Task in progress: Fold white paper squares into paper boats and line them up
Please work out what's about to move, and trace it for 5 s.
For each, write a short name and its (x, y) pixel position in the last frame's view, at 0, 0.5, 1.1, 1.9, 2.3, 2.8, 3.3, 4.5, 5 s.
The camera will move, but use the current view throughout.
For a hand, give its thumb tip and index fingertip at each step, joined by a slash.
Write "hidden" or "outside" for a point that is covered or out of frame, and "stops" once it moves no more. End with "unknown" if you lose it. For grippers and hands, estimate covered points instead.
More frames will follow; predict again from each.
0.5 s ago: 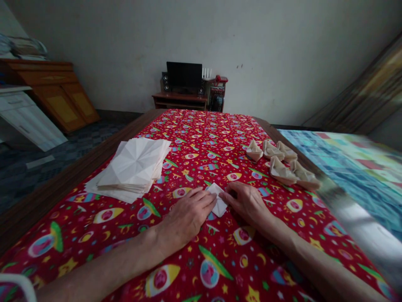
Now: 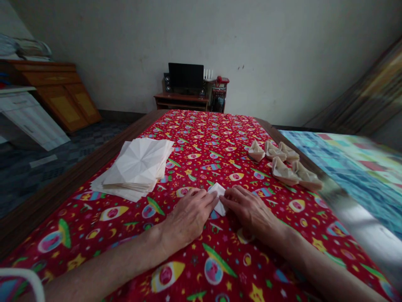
white folded paper boat: (218, 199) (219, 199) (218, 199) (218, 192) (213, 197) (213, 199) (212, 199) (211, 199) (210, 194)
left hand: (208, 210)/(221, 203) (198, 208)/(209, 204) (211, 192)/(207, 197) (216, 194)/(215, 176) (207, 197)/(212, 181) (206, 209)/(214, 203) (206, 207)/(212, 209) (204, 207)/(207, 204) (203, 198)/(202, 201)
right hand: (229, 208)/(221, 204) (239, 211)/(231, 206) (225, 202)/(228, 205) (228, 192)/(230, 198) (227, 202)/(223, 205) (223, 209)/(218, 208) (216, 206)/(212, 203) (220, 216)/(213, 207) (218, 197)/(218, 203)

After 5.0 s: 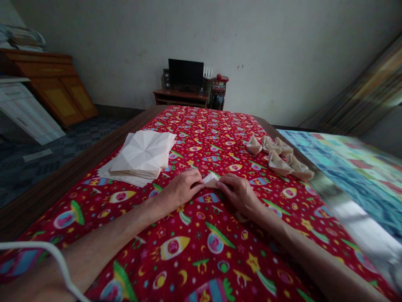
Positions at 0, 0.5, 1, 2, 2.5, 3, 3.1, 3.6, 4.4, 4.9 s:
left hand: (205, 185)/(203, 188) (203, 180)/(200, 184) (207, 182)/(210, 180) (206, 196)/(214, 185) (199, 183)/(197, 186) (198, 182)/(202, 180) (198, 182)/(202, 179) (208, 180)/(207, 161) (207, 181)/(214, 178) (209, 184)/(217, 171)
right hand: (219, 183)/(219, 190) (217, 179)/(222, 185) (217, 180)/(222, 184) (224, 198)/(213, 191) (220, 187)/(220, 192) (215, 184)/(216, 186) (217, 184)/(216, 185) (213, 183)/(213, 185) (219, 182)/(219, 182) (219, 185)/(215, 185)

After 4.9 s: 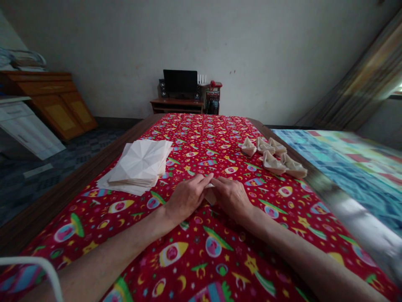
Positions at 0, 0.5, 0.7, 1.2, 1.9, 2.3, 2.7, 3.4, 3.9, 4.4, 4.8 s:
left hand: (206, 188)/(213, 175) (207, 195)/(211, 193) (209, 201)/(212, 196) (209, 200)/(212, 202) (212, 207)/(217, 203) (212, 201)/(213, 201) (207, 193)/(205, 196) (211, 192)/(202, 193) (206, 193)/(198, 191) (210, 192)/(204, 190) (202, 184)/(205, 186)
right hand: (216, 188)/(213, 189) (218, 198)/(215, 197) (222, 201)/(215, 196) (222, 199)/(216, 200) (225, 204)/(217, 202) (219, 200)/(216, 200) (220, 193)/(222, 198) (218, 192)/(222, 196) (219, 194)/(225, 195) (221, 192)/(223, 196) (215, 196)/(215, 197)

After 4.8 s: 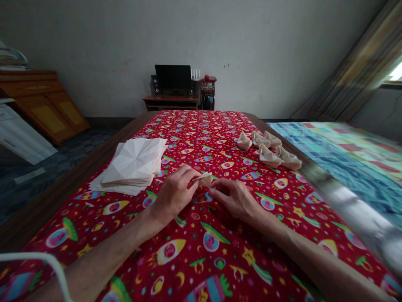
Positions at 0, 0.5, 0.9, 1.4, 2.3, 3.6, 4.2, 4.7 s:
white folded paper boat: (204, 180) (210, 189) (214, 191) stops
left hand: (198, 180)/(200, 182) (205, 187)/(208, 186) (211, 195)/(211, 197) (208, 192)/(207, 195) (207, 189)/(202, 193) (209, 190)/(202, 189) (207, 190)/(203, 188) (204, 181)/(204, 185)
right hand: (211, 191)/(212, 192) (217, 188)/(217, 192) (226, 200)/(224, 203) (220, 195)/(222, 202) (220, 191)/(223, 197) (214, 191)/(223, 192) (215, 190)/(221, 189) (218, 193)/(223, 189)

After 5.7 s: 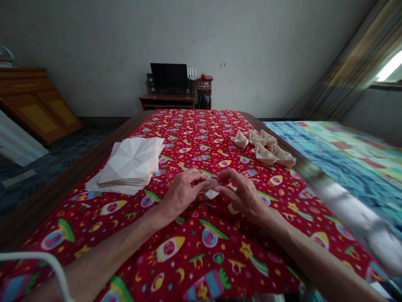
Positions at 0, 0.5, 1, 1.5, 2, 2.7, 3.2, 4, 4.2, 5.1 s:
white folded paper boat: (212, 188) (215, 180) (212, 179) (212, 179) (215, 179) (214, 178) (209, 179) (211, 179) (209, 179) (212, 190)
left hand: (211, 182)/(211, 184) (202, 177)/(203, 180) (194, 177)/(193, 181) (197, 176)/(206, 165) (213, 195)/(220, 181) (210, 195)/(215, 181) (196, 190)/(202, 182) (201, 177)/(204, 176) (203, 177)/(205, 167) (204, 185)/(206, 163)
right hand: (217, 187)/(219, 185) (224, 177)/(224, 182) (232, 173)/(232, 178) (230, 175)/(230, 179) (230, 176)/(230, 179) (217, 205)/(212, 182) (224, 202)/(216, 185) (224, 185)/(223, 187) (223, 186)/(223, 191) (219, 186)/(218, 190)

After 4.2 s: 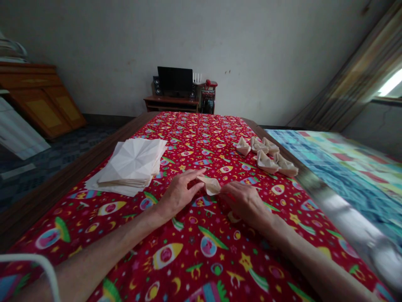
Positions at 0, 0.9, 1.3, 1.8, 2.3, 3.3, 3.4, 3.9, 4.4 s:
white folded paper boat: (210, 185) (212, 196) (214, 197) (211, 197) (210, 191) (265, 148) (269, 147) stops
left hand: (205, 182)/(207, 172) (205, 191)/(208, 168) (207, 192)/(210, 172) (215, 188)/(205, 170) (216, 187)/(208, 173) (209, 192)/(214, 183) (211, 194)/(216, 188) (210, 194)/(216, 192) (210, 195)/(217, 193)
right hand: (224, 193)/(223, 198) (220, 192)/(219, 197) (223, 194)/(222, 198) (217, 197)/(218, 191) (218, 197)/(216, 193) (272, 155)/(269, 152) (280, 152)/(277, 152) stops

